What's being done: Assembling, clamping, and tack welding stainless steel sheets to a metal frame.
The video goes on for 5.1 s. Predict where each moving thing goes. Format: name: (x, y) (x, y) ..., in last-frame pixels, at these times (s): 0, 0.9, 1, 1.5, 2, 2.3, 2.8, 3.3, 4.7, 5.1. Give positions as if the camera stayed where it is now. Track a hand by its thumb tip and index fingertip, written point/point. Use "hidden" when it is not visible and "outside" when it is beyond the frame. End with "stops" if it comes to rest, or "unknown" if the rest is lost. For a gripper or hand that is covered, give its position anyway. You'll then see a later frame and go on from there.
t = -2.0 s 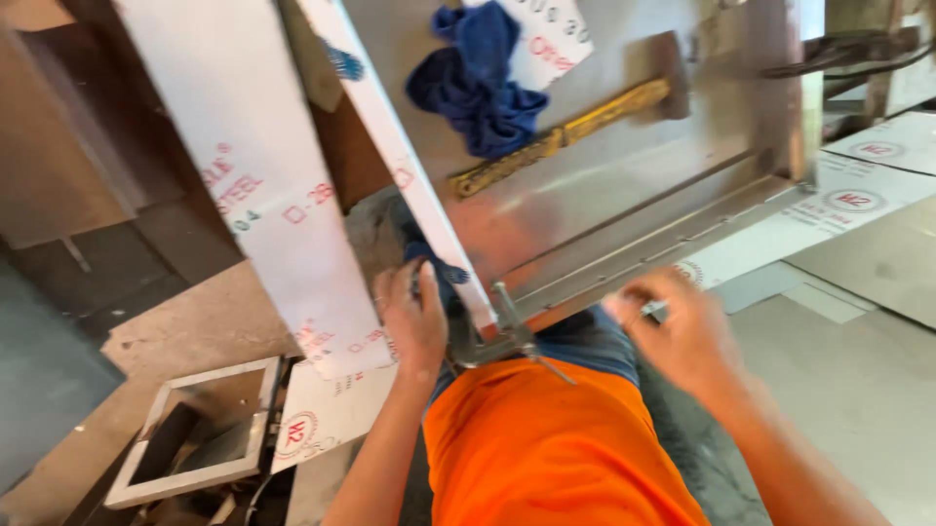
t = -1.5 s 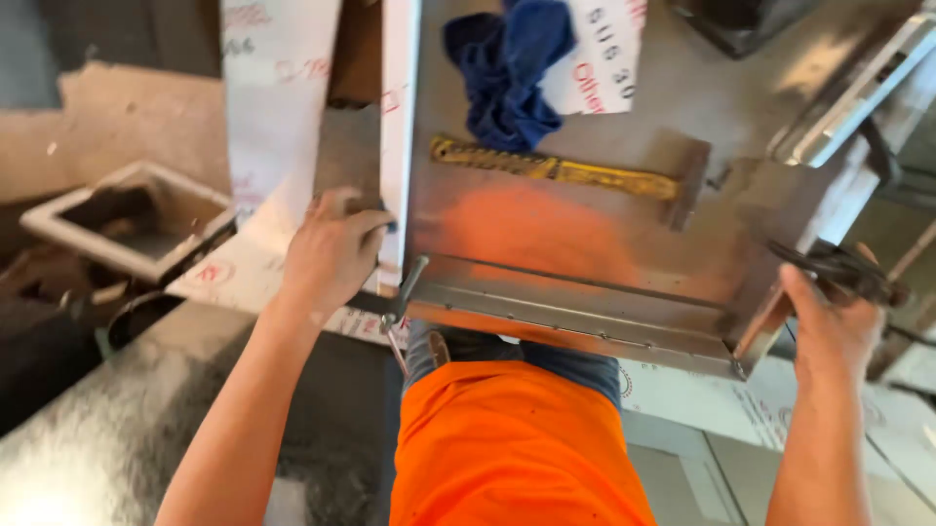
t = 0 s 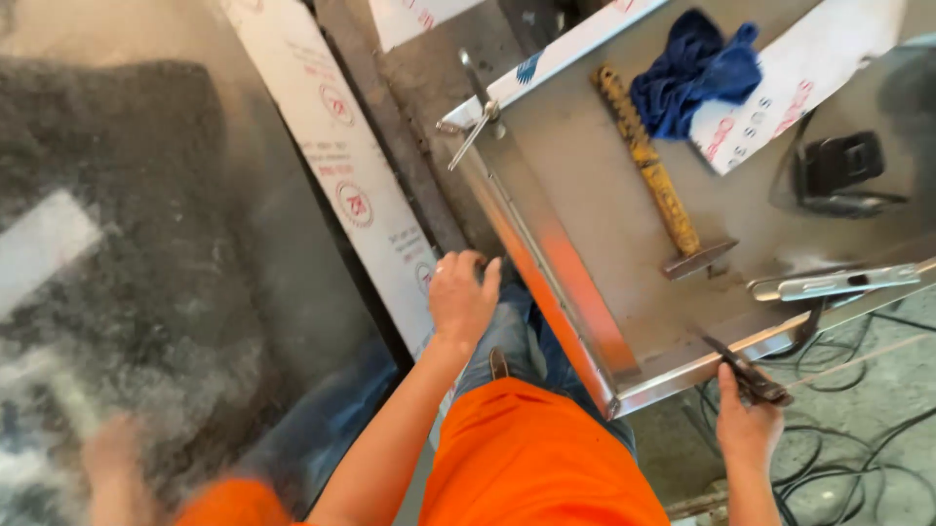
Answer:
metal C-clamp with sliding T-handle: (481, 96) (481, 96) (481, 96) (481, 96) (441, 64) (446, 70) (441, 69) (431, 53) (447, 82) (440, 77)
left hand: (496, 262)/(481, 263) (485, 233)/(487, 246) (482, 228)/(479, 240) (385, 34)/(413, 37) outside/(428, 27) outside/(421, 22) outside/(410, 26) outside/(417, 28) outside/(412, 24) outside/(410, 18)
right hand: (727, 366)/(740, 370) (706, 349)/(713, 350) (712, 345)/(719, 348) (538, 241)/(558, 243) (366, 85)/(395, 100) (406, 101)/(421, 100) outside (401, 18)/(401, 14) (532, 78)/(552, 82) (571, 71)/(591, 96)

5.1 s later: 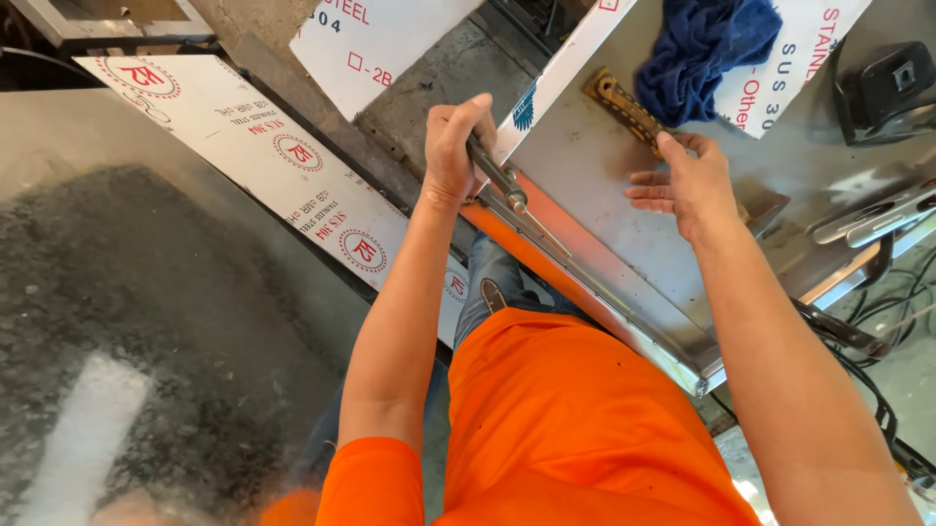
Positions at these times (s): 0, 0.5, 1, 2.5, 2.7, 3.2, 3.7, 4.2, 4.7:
metal C-clamp with sliding T-handle: (496, 174) (500, 153) (500, 156) (496, 153) (511, 154) (567, 70) (546, 57) (565, 39) (565, 39)
yellow-handled hammer: (658, 140) (658, 140) (658, 140) (658, 140) (658, 140) (658, 140) (701, 238) (668, 259) (663, 219)
left hand: (480, 99)/(481, 149) (473, 64)/(475, 110) (483, 58)/(487, 111) (473, 63)/(477, 117) (490, 59)/(485, 118) outside/(507, 73) outside/(527, 33) (577, 275)/(558, 237) (563, 261)/(558, 257)
right hand: (665, 133)/(670, 138) (663, 130)/(672, 143) (533, 244)/(535, 224) (564, 196)/(547, 240) (542, 128)/(547, 161) (618, 207)/(640, 172) (721, 214)/(715, 218) (661, 279)/(651, 255) (670, 224)/(644, 216)

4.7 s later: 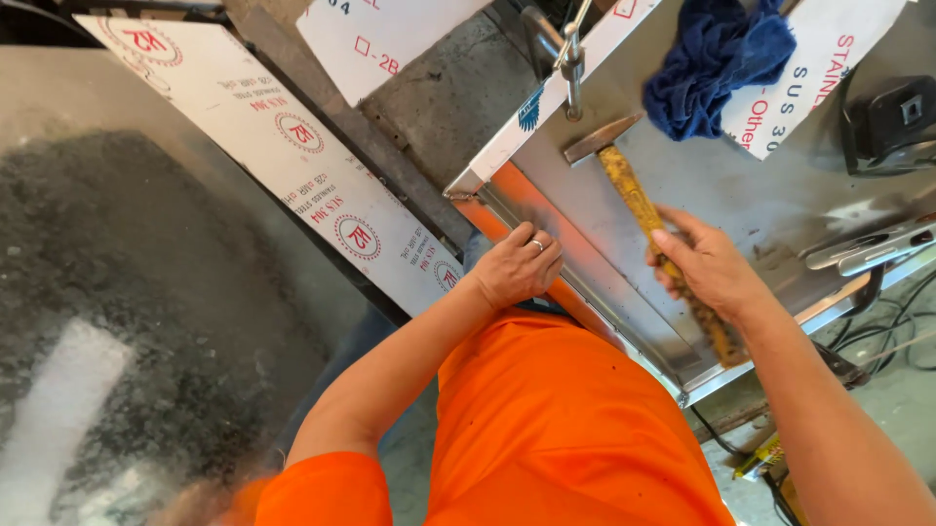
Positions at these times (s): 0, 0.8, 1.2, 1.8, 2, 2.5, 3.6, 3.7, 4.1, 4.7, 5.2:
yellow-handled hammer: (654, 228) (653, 213) (656, 239) (747, 288) (759, 323) (804, 415) (776, 403) (770, 385) (750, 325) stops
left hand: (549, 261)/(545, 257) (556, 258)/(548, 259) (543, 259)/(546, 250) (545, 252)/(539, 240) (544, 248)/(535, 237) (593, 314)/(593, 307) (598, 322)/(594, 315) (599, 330)/(599, 321) (533, 244)/(529, 236) (527, 234)/(516, 237) (521, 232)/(517, 226)
right hand: (658, 233)/(635, 223) (643, 228)/(638, 197) (646, 247)/(643, 212) (705, 302)/(723, 254) (703, 339)/(704, 291) (746, 434)/(759, 384) (720, 419)/(730, 372) (720, 399)/(728, 355) (563, 311)/(590, 284) (529, 285)/(543, 261) (529, 289)/(550, 259)

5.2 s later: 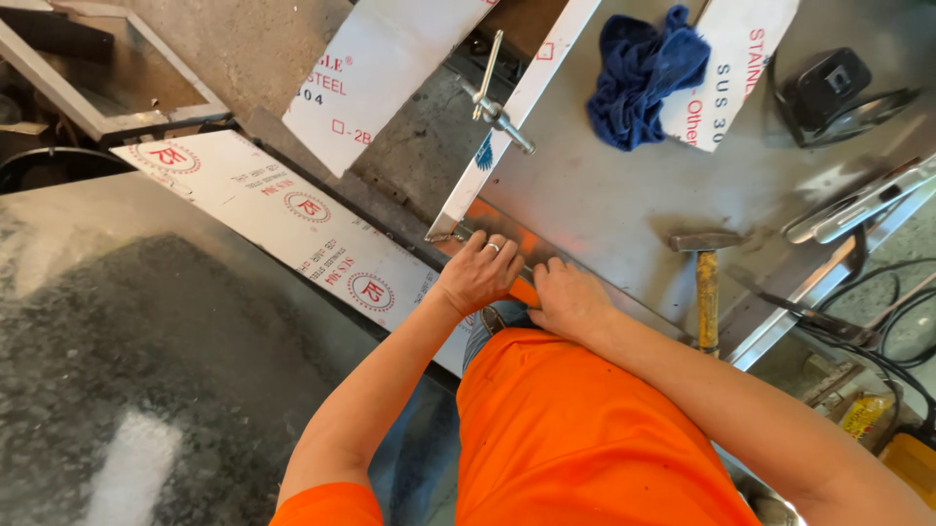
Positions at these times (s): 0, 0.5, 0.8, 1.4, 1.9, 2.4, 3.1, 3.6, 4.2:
silver locking C-clamp pliers: hidden hidden hidden hidden hidden hidden (592, 240) (515, 318) (497, 315)
left hand: (510, 264)/(505, 260) (518, 263)/(507, 265) (516, 262)/(507, 266) (474, 244)/(486, 225) outside unknown
right hand: (533, 314)/(546, 282) (534, 310)/(544, 281) (532, 313)/(541, 281) (534, 317)/(546, 286) (628, 292)/(639, 280) (632, 300)/(644, 293) (572, 313)/(558, 290) (510, 329)/(488, 319) (487, 324)/(477, 324)

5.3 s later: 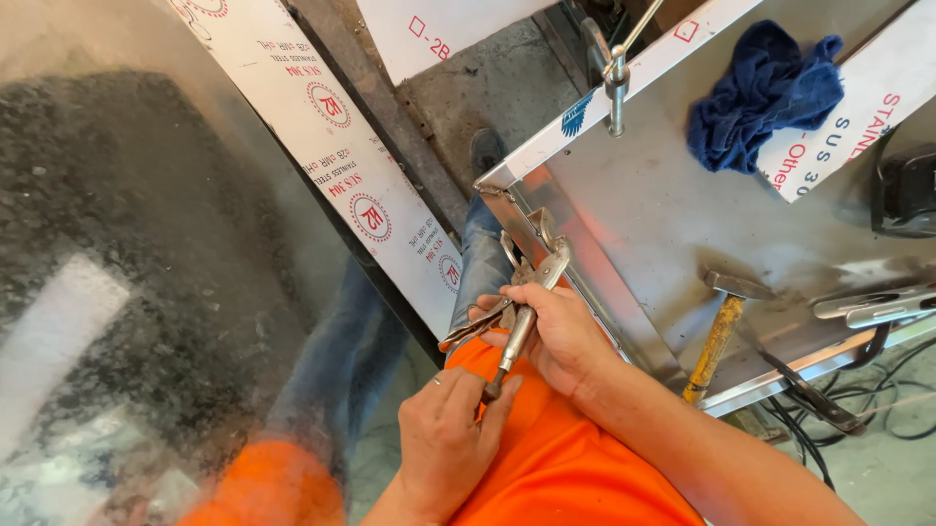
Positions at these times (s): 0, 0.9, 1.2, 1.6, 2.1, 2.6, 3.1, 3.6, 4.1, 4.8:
metal C-clamp with sliding T-handle: (608, 67) (608, 67) (608, 67) (608, 67) (608, 67) (608, 67) (608, 67) (608, 67) (580, 70) (611, 143)
silver locking C-clamp pliers: (529, 286) (518, 273) (519, 272) (525, 274) (533, 271) (536, 269) (540, 272) (537, 269) (536, 273) (550, 307)
left hand: (520, 389)/(483, 398) (451, 341)/(482, 400) (480, 353)/(466, 373) (495, 357)/(487, 396) (520, 357)/(493, 374) (514, 351)/(507, 402) (532, 365)/(453, 288) (548, 359)/(471, 284) (558, 351)/(476, 288) (561, 381)/(495, 321)
right hand: (518, 287)/(504, 289) (500, 272)/(481, 281) (498, 275)/(486, 278) (501, 279)/(493, 280) (509, 281)/(506, 281) (511, 293)/(501, 291) (520, 292)/(512, 291) (536, 274)/(542, 293) (593, 90)/(610, 84) (656, 173)/(657, 171)

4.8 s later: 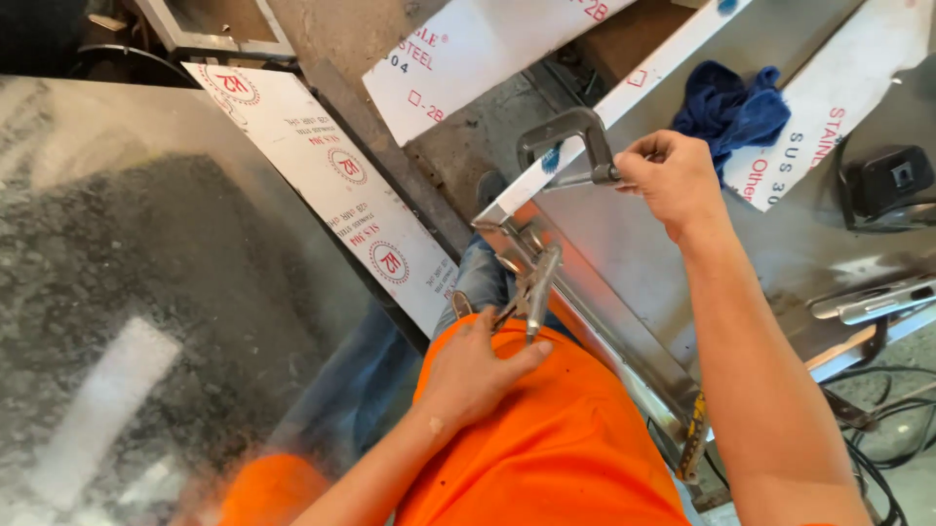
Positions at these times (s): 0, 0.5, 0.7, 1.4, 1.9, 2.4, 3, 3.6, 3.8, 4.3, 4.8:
metal C-clamp with sliding T-handle: (578, 139) (574, 125) stops
silver locking C-clamp pliers: (534, 285) (521, 282) (519, 279) (516, 254) (529, 255) (539, 248) (537, 245) (535, 243) (535, 247) (534, 252) (536, 243)
left hand: (544, 346)/(488, 306) (522, 319)/(499, 319) (524, 297)/(492, 326) (535, 283)/(474, 319) (541, 284)/(480, 314) (548, 278)/(493, 311) (550, 271)/(490, 308) (546, 275)/(501, 308) (524, 299)/(525, 301) (530, 314)/(530, 315) (551, 285)/(502, 307)
right hand: (617, 159)/(620, 158) (611, 103)/(612, 120) (629, 131)/(647, 119) (494, 314)/(505, 346) (510, 328)/(499, 347) (517, 316)/(509, 341) (527, 308)/(511, 334) (517, 299)/(521, 323) (523, 300)/(524, 324) (526, 317)/(507, 344) (520, 304)/(521, 328)

